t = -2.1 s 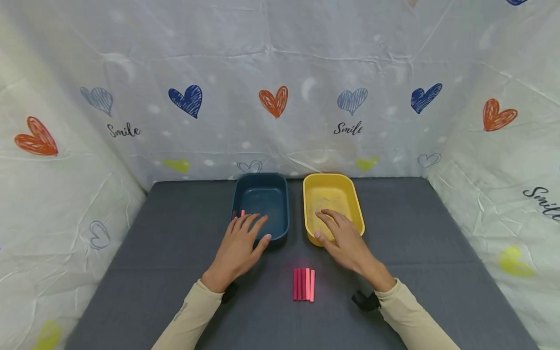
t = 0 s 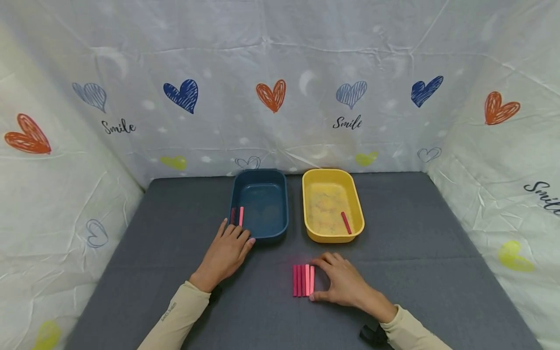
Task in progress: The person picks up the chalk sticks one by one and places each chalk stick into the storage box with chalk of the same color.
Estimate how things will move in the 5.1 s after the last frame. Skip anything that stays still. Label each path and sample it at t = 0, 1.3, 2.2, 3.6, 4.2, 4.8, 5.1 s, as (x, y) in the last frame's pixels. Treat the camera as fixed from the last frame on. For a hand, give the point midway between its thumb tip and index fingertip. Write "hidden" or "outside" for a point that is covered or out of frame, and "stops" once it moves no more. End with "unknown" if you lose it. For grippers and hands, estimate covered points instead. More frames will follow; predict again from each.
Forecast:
light pink chalk stick: (312, 281) (312, 282) (311, 273) (297, 219) (274, 208) (259, 204) (255, 205)
right hand: (293, 276) (294, 278) (293, 270) (280, 219) (257, 207) (243, 203) (240, 203)

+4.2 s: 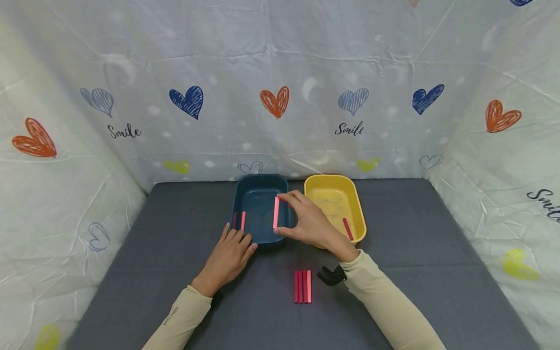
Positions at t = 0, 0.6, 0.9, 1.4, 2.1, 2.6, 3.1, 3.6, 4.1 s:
light pink chalk stick: (277, 213) (262, 209) (258, 210) (254, 212) (253, 219) stops
right hand: (260, 212) (246, 207) (243, 207) (238, 210) (237, 216) (236, 219) (235, 214) (236, 212) (240, 215)

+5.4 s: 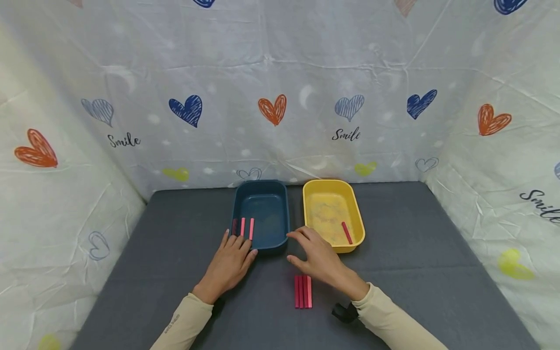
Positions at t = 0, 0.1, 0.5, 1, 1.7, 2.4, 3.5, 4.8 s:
light pink chalk stick: (310, 292) (310, 292) (310, 292) (310, 292) (310, 292) (310, 291) (311, 279) (301, 230)
right hand: (271, 244) (273, 246) (281, 255) (287, 267) (292, 281) (291, 287) (294, 275) (284, 228)

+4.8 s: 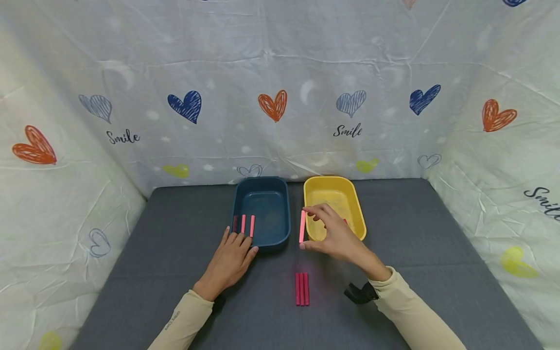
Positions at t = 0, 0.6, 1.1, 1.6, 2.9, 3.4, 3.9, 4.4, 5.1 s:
light pink chalk stick: (302, 227) (289, 216) (269, 214) (261, 216) (257, 222) (257, 224) stops
right hand: (285, 226) (271, 213) (253, 212) (245, 213) (240, 218) (241, 221) (238, 216) (241, 206) (262, 212)

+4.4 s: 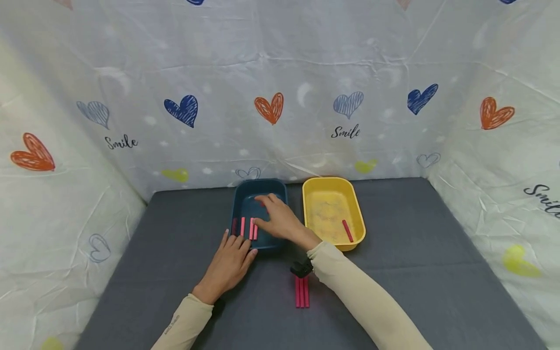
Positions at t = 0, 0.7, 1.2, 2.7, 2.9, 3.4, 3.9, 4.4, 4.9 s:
left hand: (238, 247) (238, 246) (238, 247) (241, 242) (244, 242) (258, 250) (268, 258) (275, 265) (281, 279)
right hand: (239, 208) (260, 215) (278, 216) (323, 235) (324, 240) (326, 244) stops

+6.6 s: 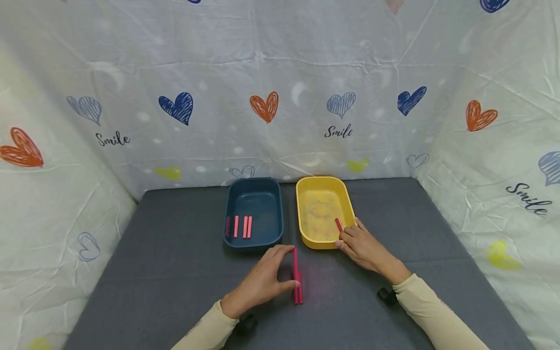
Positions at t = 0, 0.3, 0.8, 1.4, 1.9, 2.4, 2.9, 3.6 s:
dark pink chalk stick: (296, 264) (300, 248) (305, 225) (313, 211) (319, 210) (324, 209) (327, 212) (330, 213)
left hand: (281, 263) (285, 247) (289, 224) (298, 211) (302, 209) (308, 208) (310, 211) (312, 212)

